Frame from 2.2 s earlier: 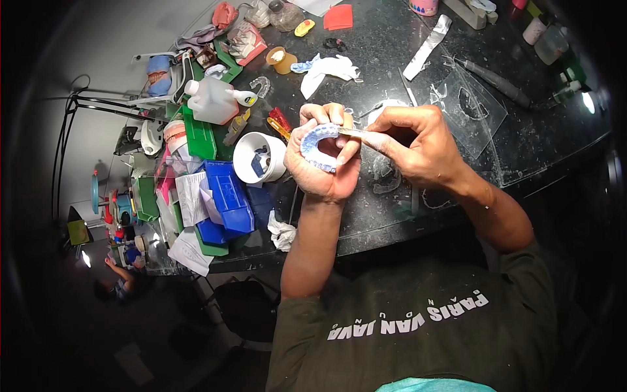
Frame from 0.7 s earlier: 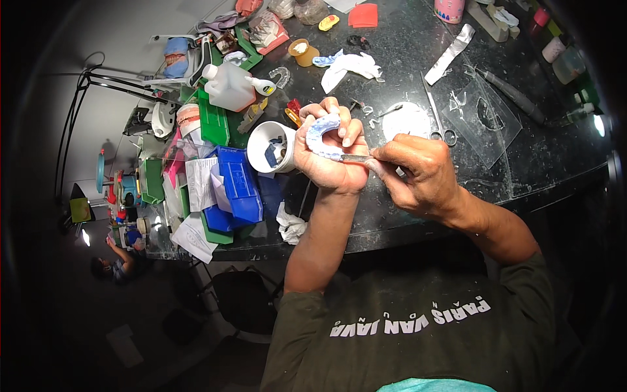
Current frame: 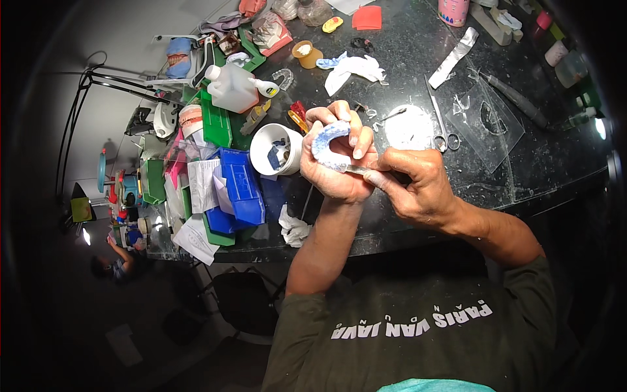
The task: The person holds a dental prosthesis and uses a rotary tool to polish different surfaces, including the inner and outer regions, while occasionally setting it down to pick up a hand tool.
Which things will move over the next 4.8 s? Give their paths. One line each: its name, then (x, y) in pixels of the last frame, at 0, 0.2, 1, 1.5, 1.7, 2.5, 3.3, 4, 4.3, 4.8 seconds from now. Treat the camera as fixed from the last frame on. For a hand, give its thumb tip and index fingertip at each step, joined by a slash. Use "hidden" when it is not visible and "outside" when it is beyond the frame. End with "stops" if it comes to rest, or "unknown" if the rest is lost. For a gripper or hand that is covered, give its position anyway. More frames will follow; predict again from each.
blue and white dental cast: (323, 146) (324, 146) (335, 143) (339, 142) (339, 140) (326, 136) (329, 138) (337, 149) (283, 205) (213, 195)
clear plastic dental retainer: (321, 147) (322, 147) (332, 143) (337, 143) (337, 141) (324, 137) (328, 141) (337, 154) (288, 211) (217, 190)
wax knife with wooden handle: (382, 175) (383, 175) (395, 134) (398, 135) (397, 135) (382, 154) (378, 168) (385, 156) (306, 209) (208, 195)
left hand: (308, 123)/(326, 119) (307, 123)/(327, 120) (327, 120)/(339, 117) (330, 116)/(347, 115) (331, 113)/(348, 114) (316, 116)/(331, 114) (314, 117)/(332, 114) (329, 126)/(346, 126) (271, 185)/(282, 178) (201, 192)/(211, 172)
right hand: (373, 177)/(380, 172) (375, 179)/(379, 174) (394, 138)/(403, 138) (396, 137)/(403, 136) (397, 138)/(404, 139) (386, 158)/(395, 154) (373, 170)/(377, 164) (368, 170)/(360, 134) (303, 221)/(282, 196) (221, 217)/(209, 193)

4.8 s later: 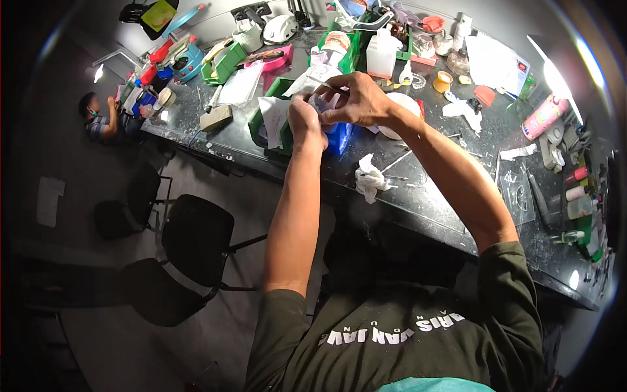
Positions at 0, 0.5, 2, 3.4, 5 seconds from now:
clear plastic dental retainer: (325, 101) (338, 94) (456, 204) (438, 186) (440, 187)
wax knife with wooden handle: (340, 93) hidden (495, 207) (496, 226) (496, 226)
dark rotary handpiece: (538, 196) (538, 196) (538, 196) (533, 194) (530, 178)
left hand: (301, 93)/(320, 89) (305, 96)/(307, 101) (453, 209)/(468, 189) (465, 190)/(468, 180) (476, 133)/(469, 123)
right hand: (328, 119)/(322, 97) (341, 114)/(339, 92) (476, 215)/(477, 197) (535, 206)/(542, 197) (526, 183)/(531, 182)

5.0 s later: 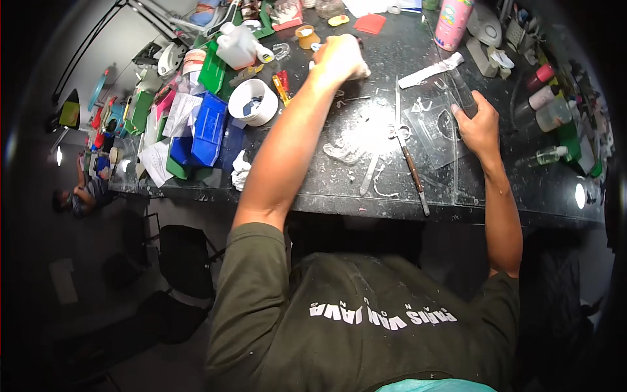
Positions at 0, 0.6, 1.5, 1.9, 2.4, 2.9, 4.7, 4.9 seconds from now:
dark rotary handpiece: (464, 98) (466, 93) (459, 101) (462, 101) (479, 108) (485, 102) (430, 86) (416, 138)
polishing bur with grey head: (352, 99) (373, 85) (411, 61) (417, 63) hidden hidden (392, 63) (376, 122)
left hand: (371, 70)/(359, 64) (365, 97)/(363, 92) (404, 61)/(403, 54) (415, 65)/(418, 58) (464, 103)/(467, 90) (388, 103)/(387, 87) (163, 205)/(168, 192) (340, 150)/(336, 139)
right hand: (458, 106)/(467, 103) (453, 98)/(460, 106) (436, 111)/(442, 108) (435, 112)/(441, 108) (450, 125)/(447, 126) (462, 108)/(468, 106) (426, 116)/(439, 111) (415, 168)/(430, 150)

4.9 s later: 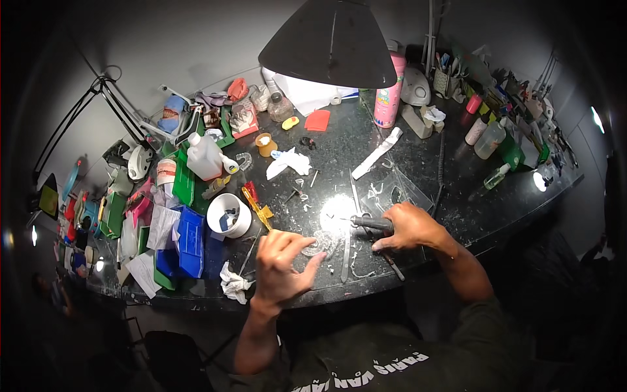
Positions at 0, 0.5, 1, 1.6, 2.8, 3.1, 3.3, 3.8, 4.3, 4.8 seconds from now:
clear plastic dental retainer: (321, 244) (323, 246) (328, 186) (339, 203) (332, 210) (350, 220) stops
dark rotary handpiece: (376, 224) (380, 187) (372, 173) (376, 180) (371, 191) (369, 211) (371, 213) (369, 215) stops
polishing bur with grey head: (339, 217) (348, 170) (362, 144) (368, 157) (367, 185) (367, 206) (370, 208) (368, 211) stops
left hand: (316, 251)/(310, 243) (315, 244)/(313, 235) (332, 203)/(327, 182) (335, 208)/(335, 195) (336, 221)/(330, 201) (344, 228)/(342, 215) (346, 232)/(343, 219) stops
right hand: (381, 244)/(390, 224) (373, 206)/(383, 201) (352, 192)/(355, 195) (353, 196)/(355, 194) (366, 201)/(364, 193) (344, 232)/(365, 210) (343, 235)/(364, 212) (343, 238)/(368, 216) (344, 236)/(370, 217) (344, 243)/(365, 218)

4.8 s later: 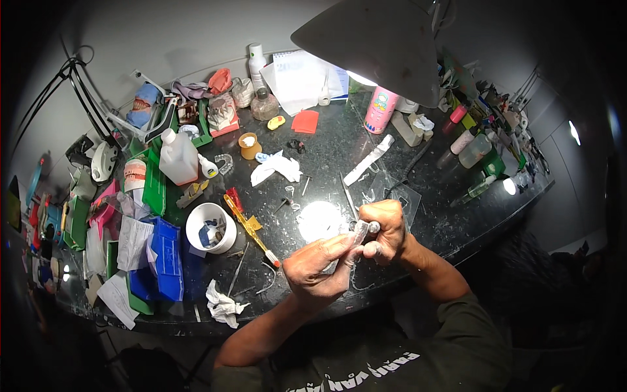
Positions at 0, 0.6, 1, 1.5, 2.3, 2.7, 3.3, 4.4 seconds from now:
clear plastic dental retainer: (358, 233) (360, 239) (360, 239) (366, 238) stops
right hand: (356, 260)/(369, 230) (363, 265)/(371, 231) (363, 266)/(372, 232) (362, 271)/(373, 228) (360, 275)/(374, 232) stops

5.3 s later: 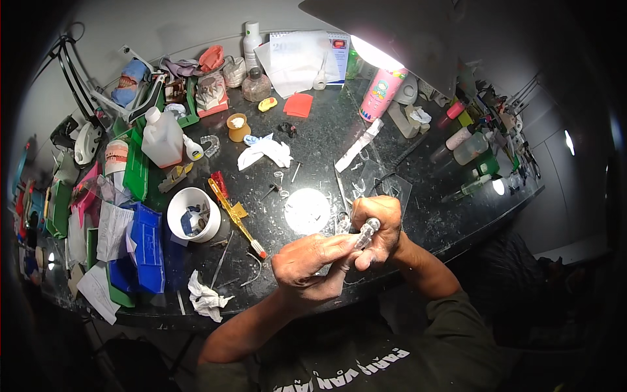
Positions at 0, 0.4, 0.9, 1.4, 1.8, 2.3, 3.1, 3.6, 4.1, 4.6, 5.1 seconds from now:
clear plastic dental retainer: (363, 236) (362, 237) (345, 222) (346, 215) (352, 230) (359, 234) (362, 236) (366, 240) stops
dark rotary handpiece: (373, 226) (372, 229) (377, 221) (387, 215) (378, 221) (370, 224) stops
polishing bur with grey head: (374, 223) (373, 226) (378, 219) (389, 212) (379, 218) (371, 222) stops
left hand: (350, 253)/(353, 242) (350, 250)/(353, 241) (348, 243)/(340, 243) (342, 238)/(339, 206) (351, 252)/(340, 211) (360, 259)/(347, 218) (362, 261)/(352, 219) (367, 266)/(360, 225) stops
right hand: (352, 273)/(366, 226) (352, 273)/(364, 228) (353, 241)/(366, 224) (358, 217)/(355, 219) (363, 247)/(365, 222) (365, 259)/(361, 226) (367, 263)/(367, 227) (380, 269)/(360, 224) stops

